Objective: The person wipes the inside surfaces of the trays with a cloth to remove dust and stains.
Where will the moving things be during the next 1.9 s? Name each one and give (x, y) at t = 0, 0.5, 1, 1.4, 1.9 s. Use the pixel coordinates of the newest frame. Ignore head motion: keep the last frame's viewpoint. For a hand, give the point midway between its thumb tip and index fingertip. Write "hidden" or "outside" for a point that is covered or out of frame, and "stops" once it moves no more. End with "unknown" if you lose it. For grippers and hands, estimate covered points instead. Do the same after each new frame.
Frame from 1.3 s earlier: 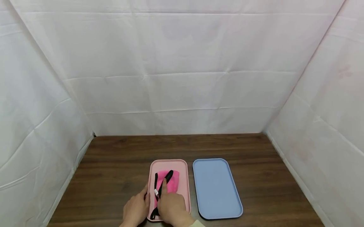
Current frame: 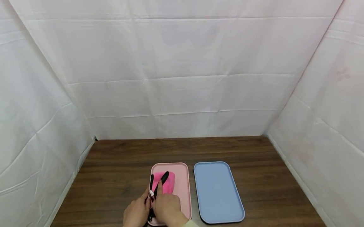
pink cloth with black trim: (162, 190) (162, 185) (161, 182) (162, 182) (164, 183)
right hand: (159, 187) (159, 182) (160, 180) (161, 180) (164, 181)

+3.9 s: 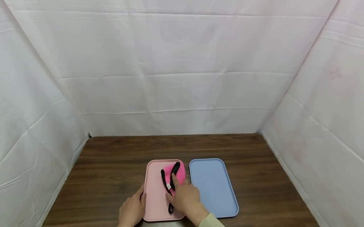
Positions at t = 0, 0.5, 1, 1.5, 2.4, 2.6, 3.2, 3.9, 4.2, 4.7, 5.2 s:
pink cloth with black trim: (173, 181) (173, 181) (173, 180) (188, 180) (210, 181) (211, 181) (211, 183) stops
left hand: (149, 186) (148, 185) (147, 184) (163, 184) (197, 197) stops
right hand: (172, 181) (174, 184) (175, 183) (191, 181) (212, 182) (213, 182) (214, 179) (209, 175) (208, 176) stops

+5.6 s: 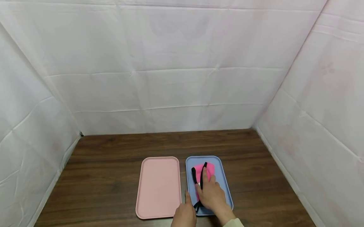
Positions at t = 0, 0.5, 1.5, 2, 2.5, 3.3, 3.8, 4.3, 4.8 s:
pink cloth with black trim: (203, 180) (200, 181) (197, 182) (197, 180) (196, 175) (195, 170) stops
right hand: (200, 174) (198, 175) (195, 176) (195, 173) (195, 168) (194, 162) stops

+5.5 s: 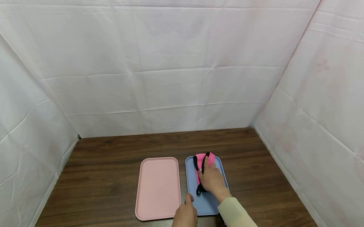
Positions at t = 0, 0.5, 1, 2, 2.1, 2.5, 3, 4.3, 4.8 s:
pink cloth with black trim: (204, 168) (209, 168) (211, 171) (215, 182) (215, 183) (215, 186) (214, 186) (206, 189) (200, 189)
left hand: (194, 201) (194, 200) (194, 200) (194, 200) (194, 200) (194, 200) (190, 193) stops
right hand: (203, 161) (209, 163) (211, 167) (214, 178) (214, 179) (214, 181) (213, 182) (204, 184) (199, 183)

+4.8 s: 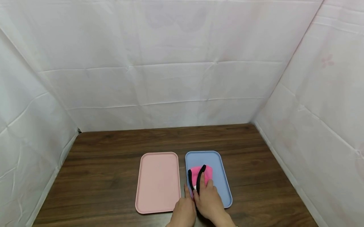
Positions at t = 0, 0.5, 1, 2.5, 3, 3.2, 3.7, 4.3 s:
pink cloth with black trim: (200, 184) (198, 184) (198, 184) (196, 169) (195, 166) stops
right hand: (199, 179) (195, 179) (195, 178) (193, 164) (193, 161) stops

